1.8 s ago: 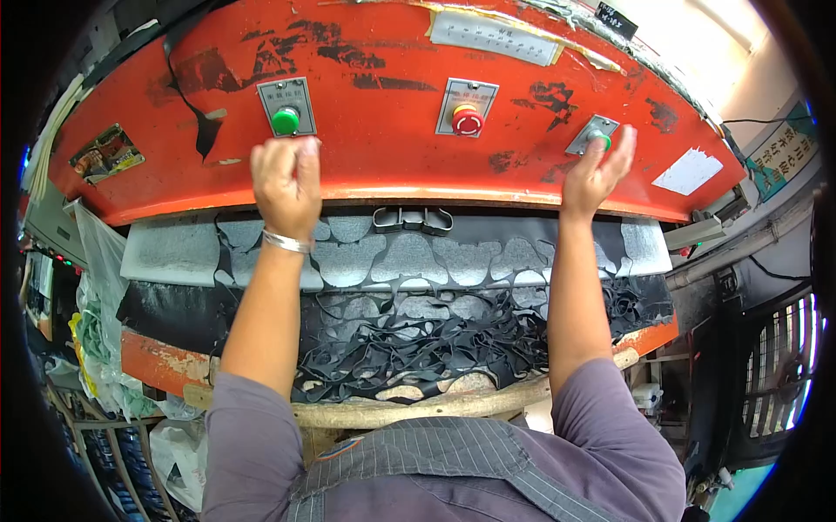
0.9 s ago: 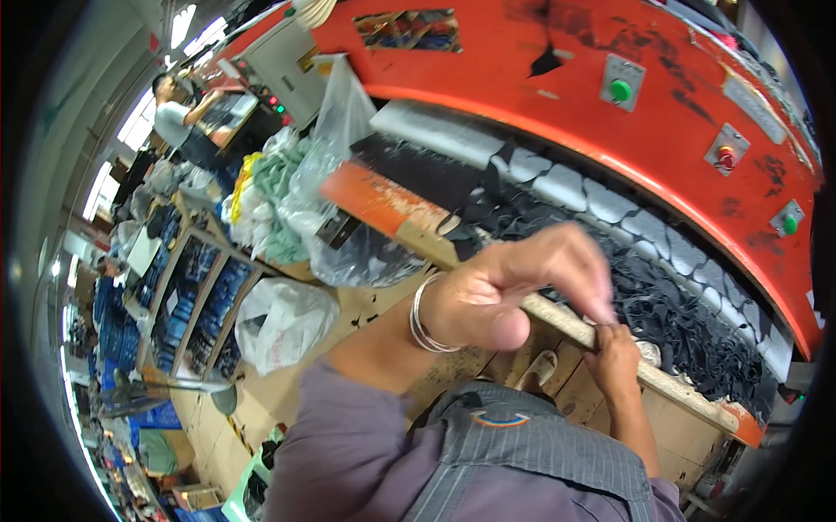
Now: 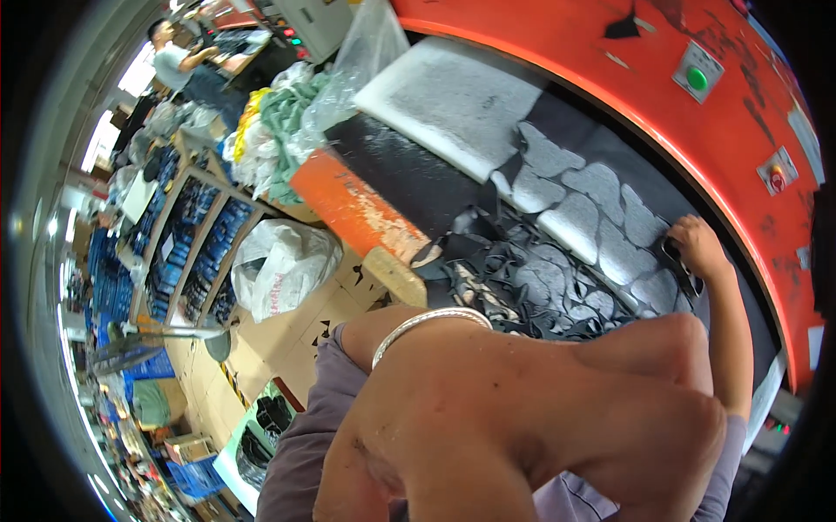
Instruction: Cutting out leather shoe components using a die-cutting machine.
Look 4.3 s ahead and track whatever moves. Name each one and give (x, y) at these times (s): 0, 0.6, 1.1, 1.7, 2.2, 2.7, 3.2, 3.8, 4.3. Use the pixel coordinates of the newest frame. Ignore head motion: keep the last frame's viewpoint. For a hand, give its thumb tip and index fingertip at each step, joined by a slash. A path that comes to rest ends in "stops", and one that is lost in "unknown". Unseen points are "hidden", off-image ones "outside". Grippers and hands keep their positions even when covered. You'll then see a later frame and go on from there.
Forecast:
metal cutting die: (681, 265) (706, 271) (702, 275) (702, 285) (702, 285) (702, 285) (691, 274) (631, 408) (609, 427)
sliding press table with white cutting board and wooden handle: (562, 254) (562, 254) (562, 254) (562, 254) (562, 254) (601, 304) (591, 289) stops
stack of cut black leather pieces: hidden hidden hidden hidden hidden hidden hidden (622, 398) (601, 427)
left hand: outside/(613, 478) (689, 248)/(693, 225) (658, 259)/(665, 217) (664, 232)/(664, 204) (653, 310)/(639, 307) (596, 420)/(591, 416) (621, 393)/(620, 388) (640, 395)/(641, 373) (595, 384)/(607, 385)
right hand: (680, 240)/(676, 237) (717, 281)/(727, 271) (678, 301)/(706, 275) (708, 301)/(738, 284) (681, 396)/(692, 382) (598, 447)/(611, 432) (667, 300)/(693, 249) (603, 423)/(623, 392) (607, 423)/(617, 417)

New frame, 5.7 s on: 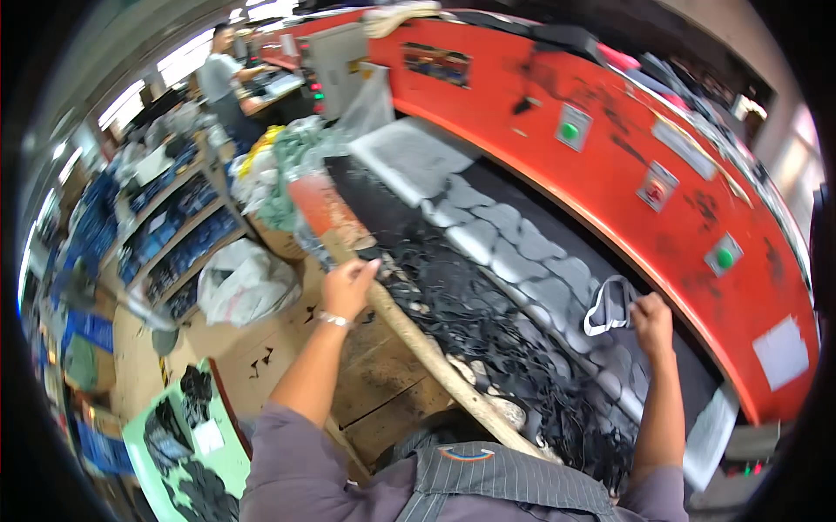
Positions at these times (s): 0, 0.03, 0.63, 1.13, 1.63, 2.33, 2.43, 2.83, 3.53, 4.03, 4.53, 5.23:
metal cutting die: (610, 308) (623, 302) (628, 312) (629, 311) (640, 309) (640, 309) (640, 309) (640, 309) (641, 338) (651, 340) stops
sliding press table with white cutting board and wooden handle: (490, 300) (490, 300) (490, 300) (490, 300) (490, 300) (533, 338) (537, 337) (535, 338) (539, 351) (539, 351) (539, 351) (555, 341)
left hand: (364, 273)/(359, 280) (398, 260)/(391, 267) (591, 318)/(602, 288) (586, 314)/(596, 293) (571, 227)/(566, 217) (505, 408)/(502, 400) (505, 408)/(502, 401) (508, 410)/(497, 403) (615, 334)/(624, 303) (617, 336)/(628, 305) (519, 118)/(512, 125) (521, 407)/(522, 402)
right hand: (627, 318)/(628, 317) (641, 316)/(643, 316) (632, 331)/(635, 332) (617, 350)/(635, 329) (647, 332)/(679, 313) (496, 436)/(515, 415) (500, 432)/(516, 417) (596, 333)/(598, 327) (648, 353)/(665, 347) (629, 370)/(653, 356) (687, 283)/(706, 284) (527, 438)/(538, 424)

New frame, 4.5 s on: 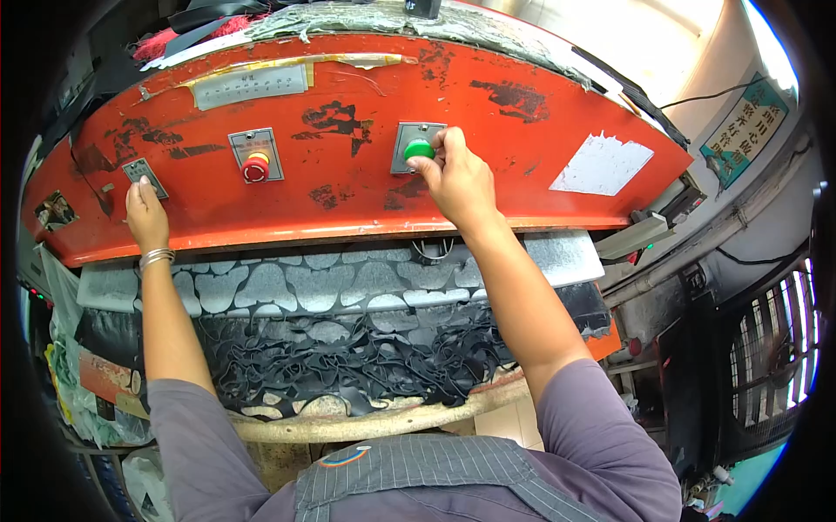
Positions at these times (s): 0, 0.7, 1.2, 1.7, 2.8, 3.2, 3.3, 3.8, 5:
metal cutting die: (432, 247) (432, 247) (428, 243) (469, 232) (476, 240) hidden hidden hidden (452, 235)
sliding press table with white cutting board and wooden handle: (346, 326) (347, 308) (358, 321) stops
left hand: (145, 178)/(150, 187) (374, 404)/(371, 397) (371, 363)/(370, 362) (443, 264)/(434, 230) (442, 264)/(428, 229) (141, 211)/(112, 214) (121, 219)/(98, 211) (133, 246)/(114, 225) (385, 331)/(377, 338)
right hand: (413, 172)/(441, 151) (411, 411)/(407, 395) (406, 240)/(406, 238) (486, 239)/(490, 235) (489, 261)/(509, 229) (392, 203)/(416, 167) (386, 177)/(408, 157) (401, 202)/(427, 191) (457, 235)/(443, 201)

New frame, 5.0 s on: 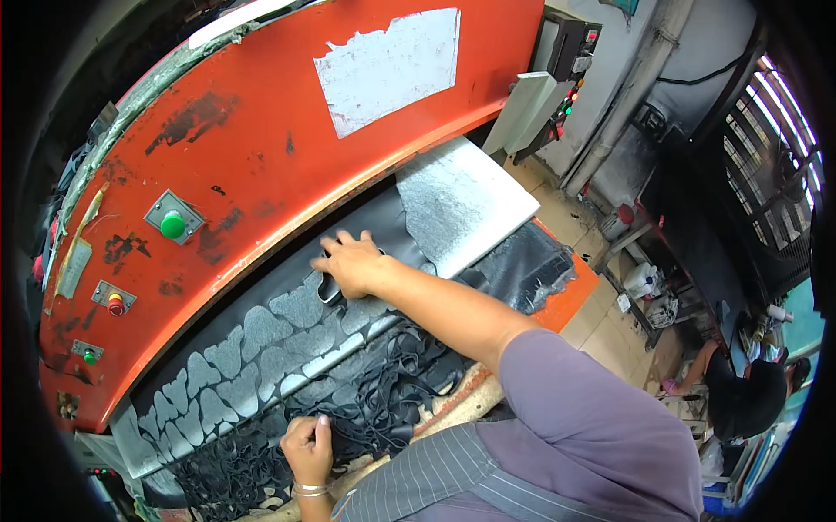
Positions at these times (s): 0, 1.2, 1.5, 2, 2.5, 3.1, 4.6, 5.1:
metal cutting die: (342, 281) (379, 241) (383, 241) (375, 237) stops
left hand: (321, 421)/(321, 427) (354, 266)/(330, 232) (356, 273)/(330, 237) (340, 272)/(312, 236) (343, 273)/(320, 238) (332, 297)/(307, 267) (345, 449)/(342, 453) (356, 463)/(355, 472)
right hand: (345, 279)/(311, 256) (406, 281)/(401, 214) (414, 281)/(405, 214) (411, 279)/(406, 207) (415, 276)/(411, 203) (422, 281)/(424, 212) (403, 443)/(394, 414) (375, 346)/(374, 306)

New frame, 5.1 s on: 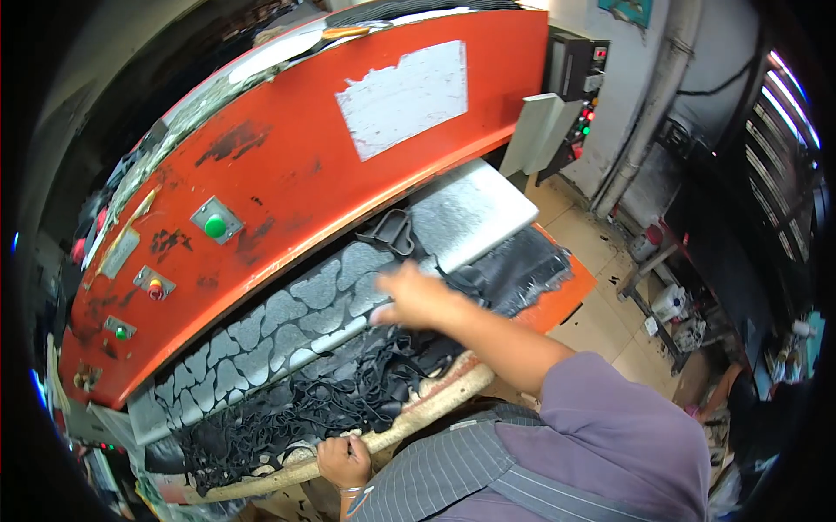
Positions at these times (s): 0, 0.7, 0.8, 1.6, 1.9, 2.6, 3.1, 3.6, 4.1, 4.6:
metal cutting die: (389, 232) (338, 388) (340, 413) (340, 376) (333, 390) (317, 418) (317, 418) (317, 418) (323, 423) (341, 407)
black leather sheet: (287, 313) (287, 313) (287, 313) (287, 313) (269, 281) (282, 318) (278, 317) (313, 315) (312, 316) (265, 340)
sliding press table with white cutting board and wooden handle: (333, 352) (347, 371) stops
stack of cut black leather pieces: hidden (337, 390) (337, 415) outside hidden hidden hidden hidden hidden hidden
left hand: (351, 438)/(349, 447) (355, 425)/(313, 405) (362, 426)/(320, 405) outside outside (247, 390)/(231, 385) (257, 437)/(253, 439) (235, 445)/(235, 444) (194, 384)/(189, 392) (187, 357)/(183, 355)
right hand: (380, 324)/(383, 291) (362, 405)/(344, 380) (368, 427)/(346, 404) (349, 357)/(330, 348) (351, 261)/(343, 240) (454, 246)/(444, 232) (477, 262)/(461, 255) (491, 275)/(480, 249) (354, 447)/(350, 430) (381, 431)/(386, 427)

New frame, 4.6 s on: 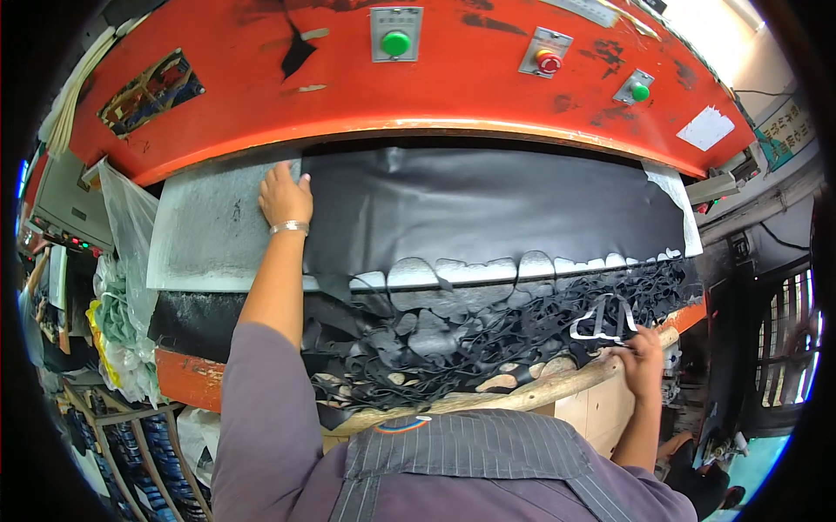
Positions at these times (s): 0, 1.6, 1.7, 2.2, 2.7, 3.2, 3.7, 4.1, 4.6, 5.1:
metal cutting die: (606, 322) (345, 244) (349, 243) (349, 243) (337, 261) (337, 261) (337, 261) (355, 250) (414, 224) (410, 230)
sliding press table with white cutting board and wooden handle: (438, 294) (438, 294) (438, 294) (438, 294) (438, 294) (438, 294) (405, 264) (418, 286) (430, 288) (430, 288)
left hand: (311, 181)/(299, 174) (320, 269)/(287, 235) (320, 267)/(289, 231) (320, 268)/(294, 231) (385, 252)/(384, 236) (414, 328)/(399, 333) (392, 392)/(381, 393) (371, 372)/(364, 363) (386, 265)/(362, 223) (378, 266)/(355, 232)
right hand: (616, 353)/(628, 349) (371, 247)/(390, 210) (366, 272)/(384, 220) (363, 277)/(378, 233) (608, 183)/(633, 167) (700, 211)/(715, 203) (331, 293)/(309, 289) (323, 246)/(323, 242) (446, 227)/(450, 209) (447, 259)/(448, 221)

